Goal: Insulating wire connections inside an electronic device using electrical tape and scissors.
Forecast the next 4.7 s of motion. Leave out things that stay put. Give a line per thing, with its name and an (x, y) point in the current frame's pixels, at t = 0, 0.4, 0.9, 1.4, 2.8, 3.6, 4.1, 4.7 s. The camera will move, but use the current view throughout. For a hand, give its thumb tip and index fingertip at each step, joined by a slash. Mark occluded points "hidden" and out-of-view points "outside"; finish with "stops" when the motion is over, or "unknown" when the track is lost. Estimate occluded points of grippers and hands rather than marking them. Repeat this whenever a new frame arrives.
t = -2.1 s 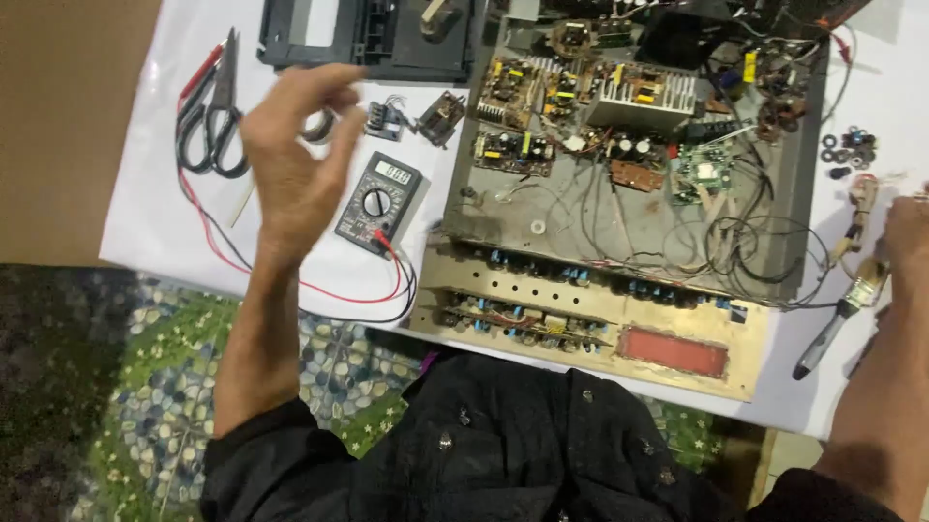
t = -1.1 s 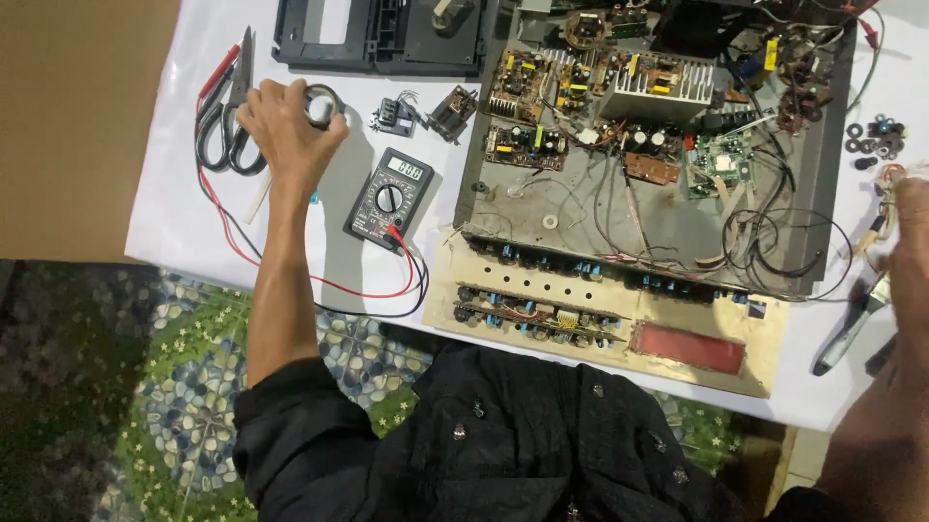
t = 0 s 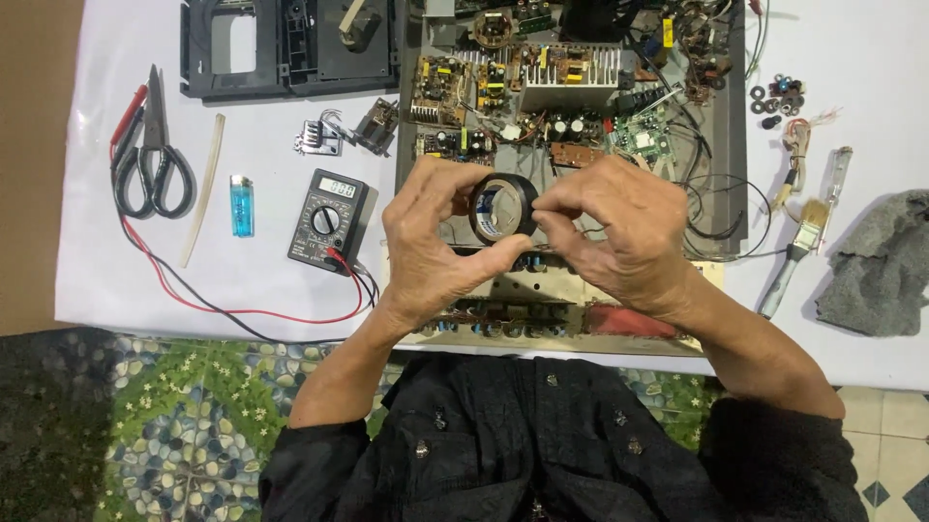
roll of black electrical tape: (504, 209) (508, 213) (506, 206) (516, 215) (485, 229) (461, 225) (447, 236) (411, 244)
left hand: (527, 231)/(492, 172) (532, 242)/(500, 184) (530, 234)/(490, 171) (543, 239)/(499, 177) (504, 208)/(519, 197) (463, 199)/(487, 194) (444, 206)/(449, 202) (405, 226)/(434, 202)
right hand: (533, 203)/(540, 204) (540, 214)/(546, 215) (594, 199)/(588, 192) (551, 228)/(557, 220) (557, 252)/(557, 248) (560, 228)/(554, 226) (511, 174)/(510, 182) (436, 190)/(452, 179)

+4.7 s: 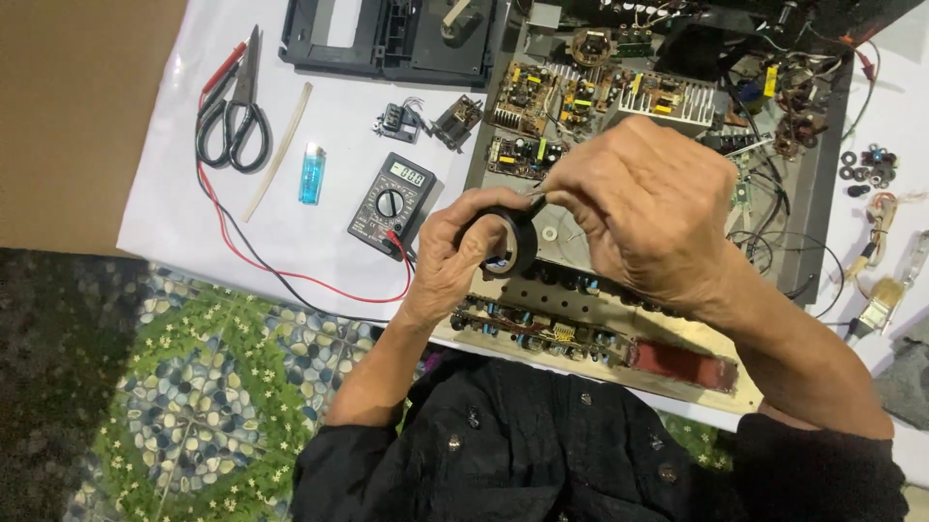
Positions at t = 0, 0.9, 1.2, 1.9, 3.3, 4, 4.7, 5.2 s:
roll of black electrical tape: (502, 241) (497, 224) (485, 222) (492, 230) (454, 240) (269, 298) (282, 279) (342, 231)
black-handled scissors: (241, 106) (241, 106) (241, 106) (241, 106) (241, 106) (249, 108) (240, 78) outside
left hand: (495, 222)/(524, 204) (498, 226)/(496, 193) (501, 218)/(495, 191) (520, 226)/(534, 207) (421, 238)/(422, 239) (220, 294)/(216, 299) (238, 282)/(232, 280) (299, 226)/(304, 230)
right hand: (548, 193)/(556, 185) (513, 210)/(519, 176) (526, 173)/(520, 173) (521, 206)/(526, 182) (463, 274)/(426, 226) (244, 167)/(241, 174) (195, 112)/(175, 104) outside

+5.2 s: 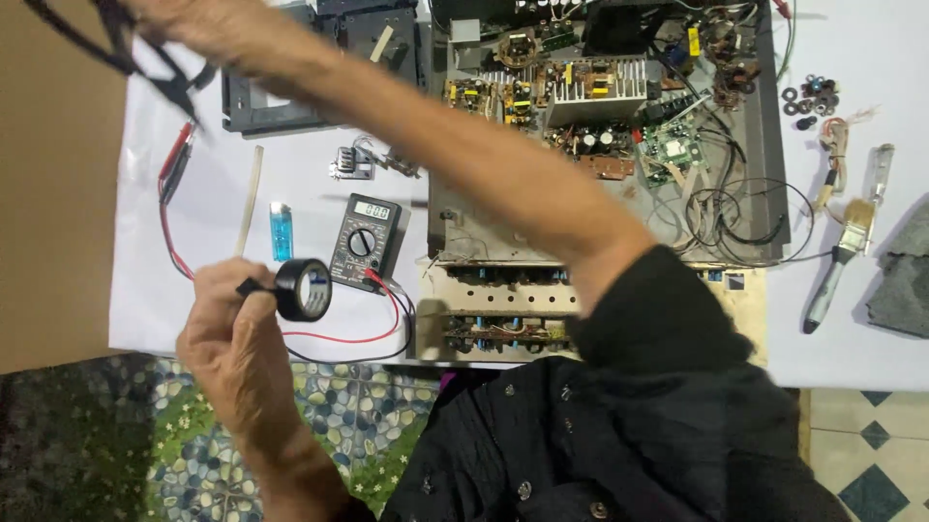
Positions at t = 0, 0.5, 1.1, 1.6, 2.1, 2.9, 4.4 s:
roll of black electrical tape: (303, 290) (443, 71) (537, 105) (590, 158) (593, 225) hidden (545, 156)
black-handled scissors: (138, 43) (466, 19) (610, 39) (656, 125) (684, 186) hidden (726, 159)
left hand: (259, 297)/(266, 299) (420, 26)/(420, 40) (559, 58)/(542, 62) (627, 117)/(618, 113) (662, 197)/(667, 167) (737, 315)/(705, 274) (552, 108)/(558, 65)
right hand: (158, 16)/(140, 1) outside/(515, 10) outside/(689, 3) (704, 87)/(668, 155) (697, 151)/(642, 195) (761, 196)/(714, 59) (721, 232)/(731, 119)

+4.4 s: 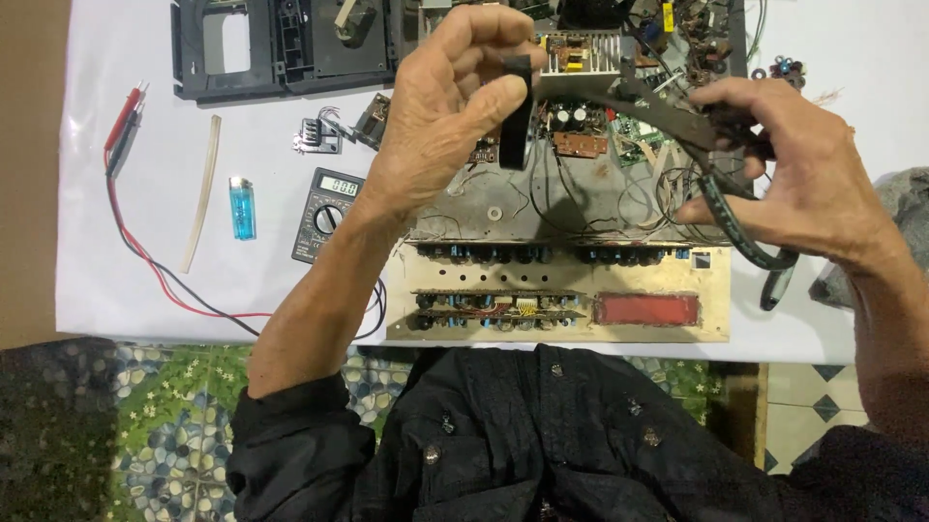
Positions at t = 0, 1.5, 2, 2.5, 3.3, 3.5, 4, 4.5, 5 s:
roll of black electrical tape: (514, 130) (518, 191) (523, 200) (517, 222) (447, 175) (441, 191) (427, 217) (434, 221) (418, 222)
black-handled scissors: (694, 138) (613, 173) (616, 181) (619, 196) (628, 160) (605, 182) (581, 232) (579, 219) (582, 163)
short piece of black tape: hidden hidden hidden hidden (405, 133) (406, 169) (396, 215) (400, 222) (379, 226)
left hand: (521, 80)/(527, 34) (527, 142)/(526, 112) (532, 157)/(530, 146) (532, 186)/(527, 181) (415, 151)/(404, 142) (409, 177)/(409, 171) (402, 226)/(402, 213) (408, 231)/(405, 222) (383, 231)/(377, 223)
right hand: (688, 213)/(701, 99) (616, 240)/(613, 126) (622, 235)/(615, 139) (631, 242)/(610, 159) (632, 227)/(628, 125) (615, 236)/(601, 142) (618, 265)/(587, 189) (604, 260)/(580, 175) (597, 218)/(583, 133)

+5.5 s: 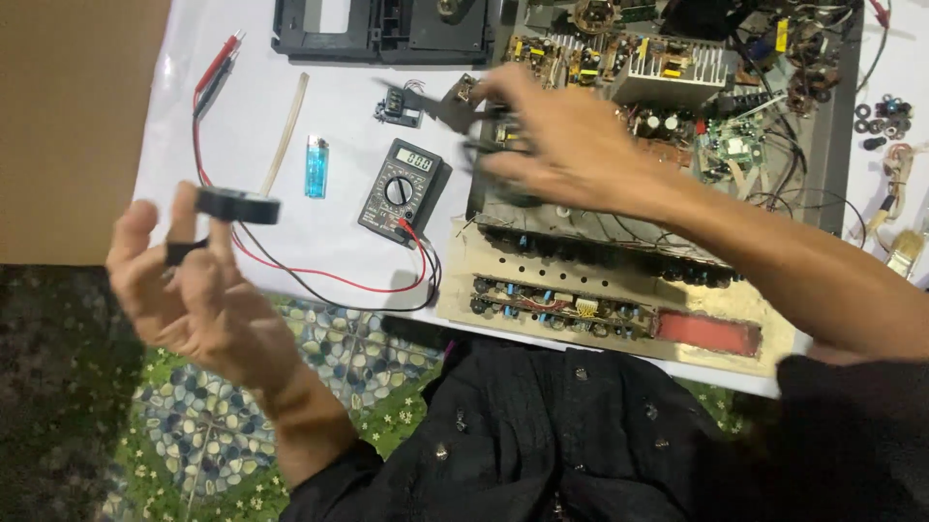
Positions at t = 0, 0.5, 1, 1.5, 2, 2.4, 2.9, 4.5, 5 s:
roll of black electrical tape: (238, 206) (224, 230) (255, 208) (465, 117) (692, 102) (761, 114) (727, 127) hidden (270, 86)
black-handled scissors: (467, 120) (264, 125) (230, 119) (240, 120) (240, 120) (240, 120) (240, 120) (240, 120) (231, 119)
short piece of black tape: (184, 252) (164, 290) (180, 265) (389, 150) (635, 65) (726, 53) (708, 55) hidden hidden
left hand: (205, 254)/(187, 251) (180, 292)/(167, 293) (196, 269)/(168, 257) (404, 165)/(399, 152) (639, 81)/(628, 80) (725, 79)/(703, 84) (706, 79)/(687, 96) (278, 82)/(297, 75) (272, 144)/(231, 127)
right hand: (475, 160)/(484, 102) (253, 156)/(251, 120) (217, 161)/(222, 135) (337, 32)/(317, 25) (762, 40)/(739, 29) (751, 99)/(752, 58) (733, 78)/(720, 71) unknown

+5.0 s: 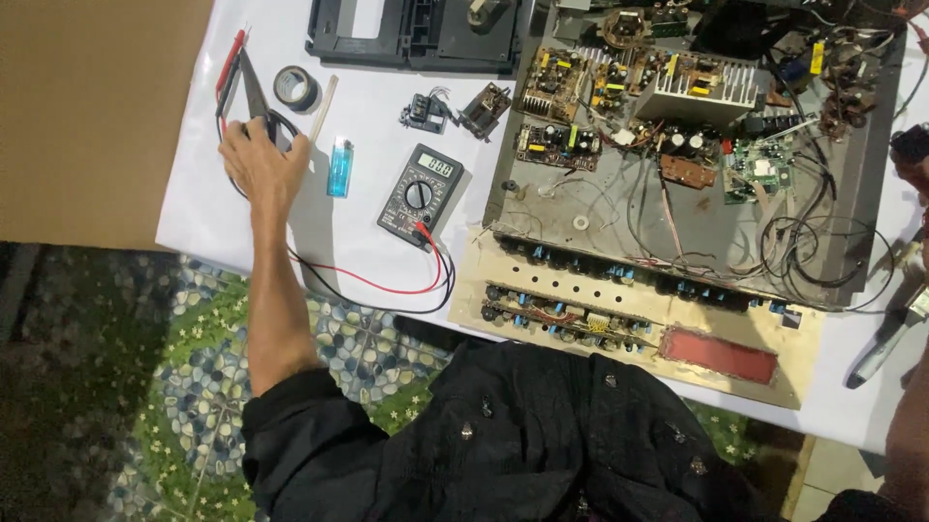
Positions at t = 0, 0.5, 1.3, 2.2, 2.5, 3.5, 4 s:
short piece of black tape: hidden (911, 166) outside (910, 94) (872, 72) outside (885, 83)
left hand: (297, 142)/(260, 124) (290, 156)/(264, 123) (717, 114)/(739, 97) (770, 118)/(766, 120) (759, 114)/(760, 121) (749, 127)/(758, 125) (781, 104)/(788, 123)

